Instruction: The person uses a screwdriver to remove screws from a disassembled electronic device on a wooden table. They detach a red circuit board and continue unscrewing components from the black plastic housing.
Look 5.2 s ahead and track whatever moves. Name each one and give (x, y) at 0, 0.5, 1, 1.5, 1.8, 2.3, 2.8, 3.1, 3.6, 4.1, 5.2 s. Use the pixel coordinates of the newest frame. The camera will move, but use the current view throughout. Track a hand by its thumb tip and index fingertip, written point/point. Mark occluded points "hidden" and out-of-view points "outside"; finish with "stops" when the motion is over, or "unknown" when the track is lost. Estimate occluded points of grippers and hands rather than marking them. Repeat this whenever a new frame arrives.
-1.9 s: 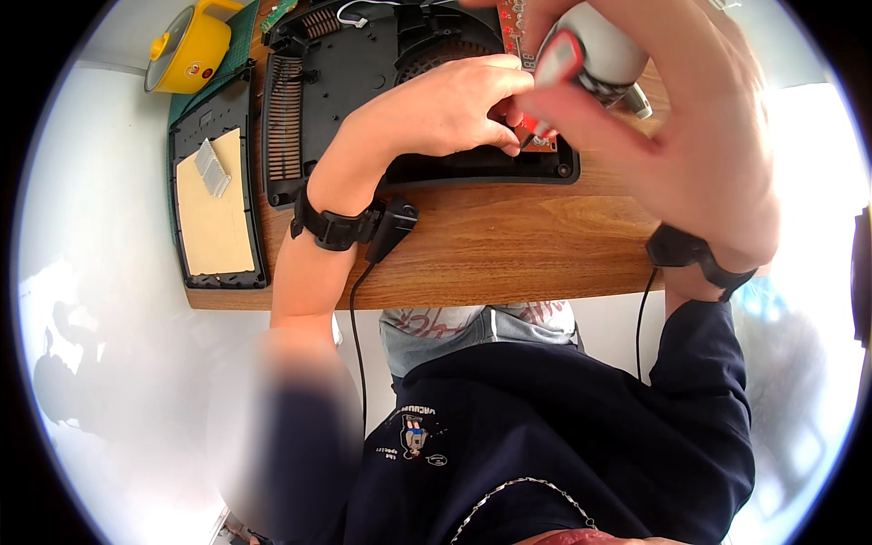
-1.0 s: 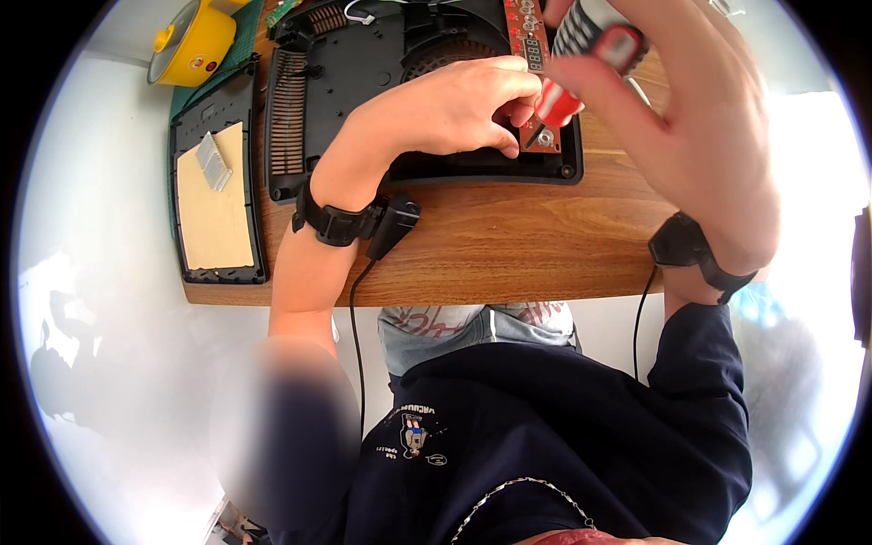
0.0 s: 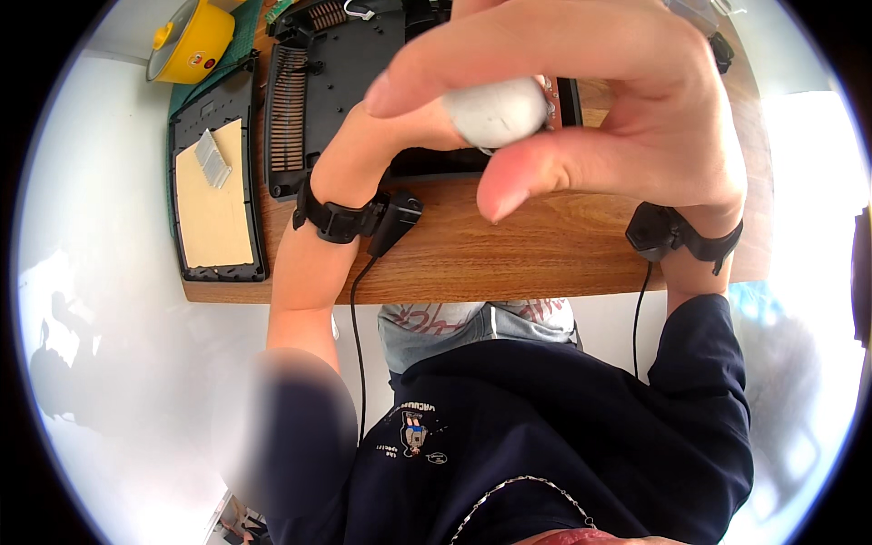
stars-and-stripes screwdriver: (499, 112) (470, 85) (486, 108) (479, 56) (465, 67) (532, 56) (611, 41) (618, 28) (675, 6) (607, 22) (582, 39)
left hand: (529, 141)/(532, 110) (531, 125)/(526, 93) (531, 106)/(521, 76) (526, 101)/(512, 70) (527, 102)/(513, 70) (519, 139)/(509, 103) (518, 147)/(513, 115) (530, 130)/(525, 116) (498, 71)/(511, 68) (500, 86)/(530, 83) (501, 94)/(532, 89)
right hand: (499, 133)/(457, 32) (498, 142)/(444, 46) (494, 131)/(419, 46) (515, 118)/(418, 42) (527, 104)/(420, 38) (629, 39)/outside (712, 42)/outside unknown

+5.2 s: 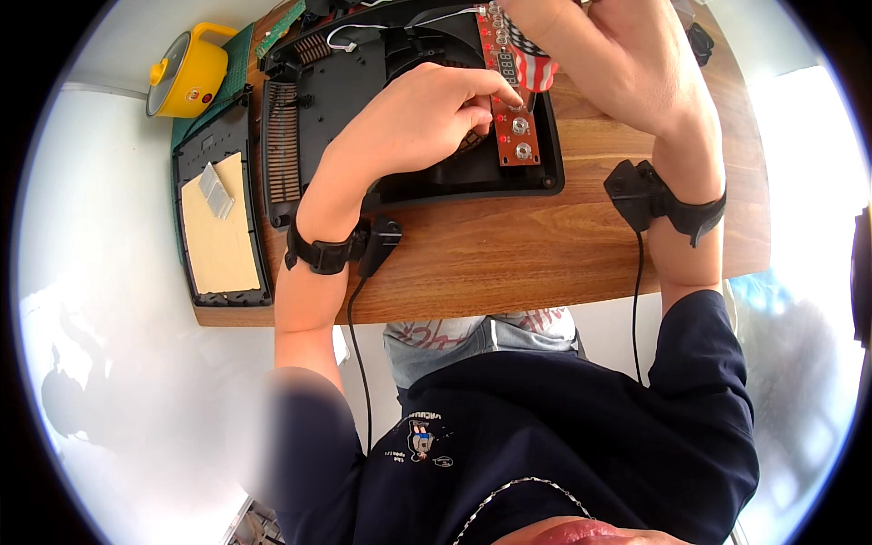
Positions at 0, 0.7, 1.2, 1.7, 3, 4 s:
right hand: outside (533, 51)/outside outside outside outside outside

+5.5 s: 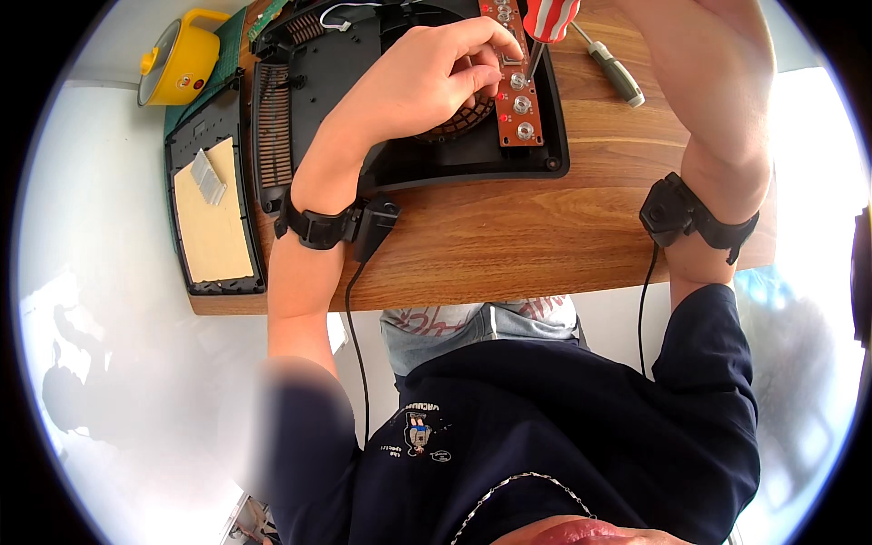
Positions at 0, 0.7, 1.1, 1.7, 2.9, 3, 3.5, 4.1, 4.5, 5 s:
stars-and-stripes screwdriver: (550, 18) outside outside outside outside outside outside outside outside outside
red circuit board: (515, 68) (515, 68) (515, 68) (515, 68) (515, 68) (515, 68) (515, 50) (525, 44) (525, 43) (520, 31)
left hand: (496, 72)/(511, 57) (492, 68)/(491, 70) (352, 23)/(342, 6) (255, 124)/(251, 121) (414, 117)/(422, 47) (432, 124)/(443, 53) (515, 147)/(536, 89) (522, 125)/(534, 78) (513, 101)/(515, 46) (507, 86)/(505, 22)

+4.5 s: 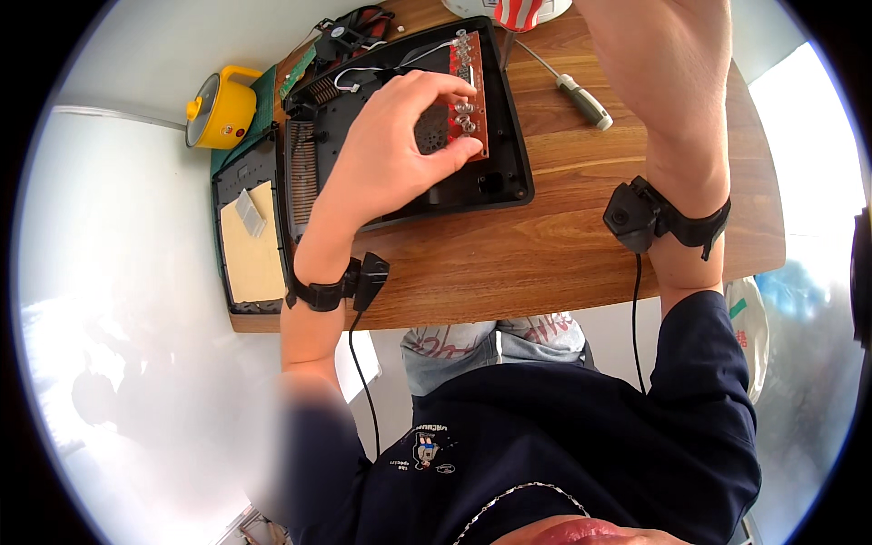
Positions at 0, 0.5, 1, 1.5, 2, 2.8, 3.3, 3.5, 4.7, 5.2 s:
stars-and-stripes screwdriver: (518, 14) (495, 10) (487, 12) (486, 7) outside outside outside (435, 11) (423, 45) (417, 72)
red circuit board: (469, 95) (461, 88) (473, 94) (432, 64) (299, 19) (330, 18) (315, 30) (315, 30) hidden hidden
black plastic housing: (429, 129) (429, 129) (429, 129) (429, 129) (429, 129) (429, 129) (429, 129) (429, 129) (394, 153) (381, 153)
left hand: (475, 145)/(470, 98) (467, 133)/(459, 79) (496, 169)/(496, 133) (459, 140)/(460, 104) (331, 24)/(316, 8) (389, 29)/(371, 16) (489, 146)/(490, 112) (523, 228)/(541, 176) (528, 238)/(526, 228) (291, 93)/(298, 81)

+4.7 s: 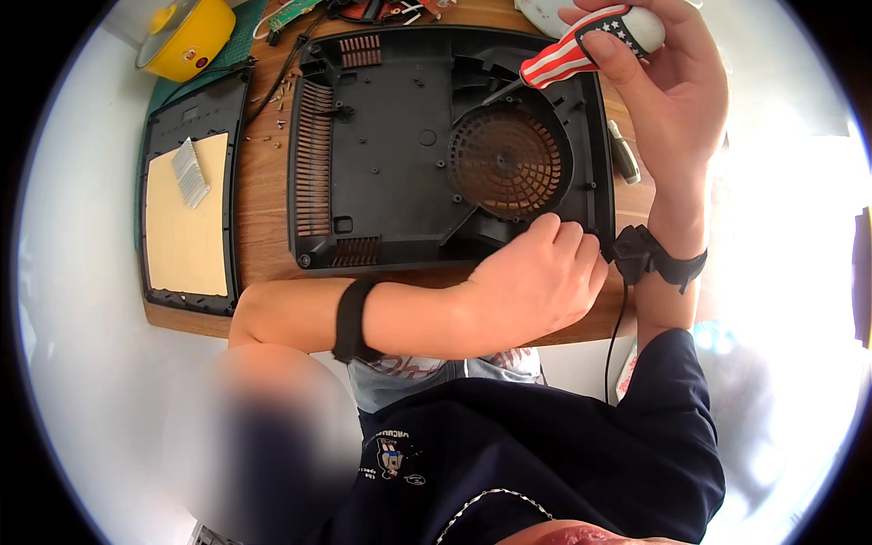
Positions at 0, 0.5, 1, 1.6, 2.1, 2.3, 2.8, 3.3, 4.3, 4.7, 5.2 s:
stars-and-stripes screwdriver: (575, 54) (549, 77) (525, 87) (516, 85) (493, 99) (506, 86) (509, 84) (489, 90) (506, 85) (512, 85) (504, 98)
black plastic housing: (447, 147) (456, 147) (434, 150) (433, 151) stops
left hand: (553, 275)/(557, 267) (313, 25)/(322, 15) (314, 53)/(319, 48) (306, 56)/(319, 51) (310, 46)/(317, 48) (306, 48)/(311, 49) (308, 47)/(317, 54) (305, 51)/(313, 57) (302, 50)/(308, 52) (302, 52)/(307, 53) (309, 46)/(310, 56)
right hand: (591, 31)/outside (564, 48)/(565, 6) (547, 54)/(548, 13) (537, 57)/(539, 16) (519, 106)/(512, 27) (511, 73)/(527, 7) (501, 64)/(521, 12) (492, 80)/(489, 6) (514, 76)/(515, 14) (519, 60)/(534, 17) (503, 95)/(529, 21)

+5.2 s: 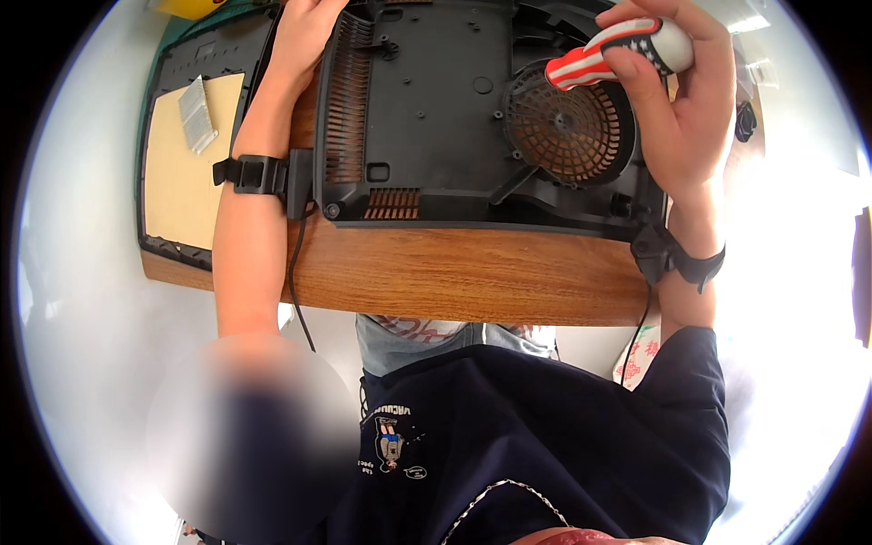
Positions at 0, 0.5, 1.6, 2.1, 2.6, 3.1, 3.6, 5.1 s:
stars-and-stripes screwdriver: (599, 60) (653, 80) (621, 57) (613, 61) (596, 53) (607, 60) (622, 49) (609, 56)
right hand: (600, 57)/outside (683, 31)/(701, 26) (655, 18)/(675, 20) (633, 28)/(656, 15) (583, 63)/outside (612, 71)/outside (638, 53)/outside (610, 63)/outside

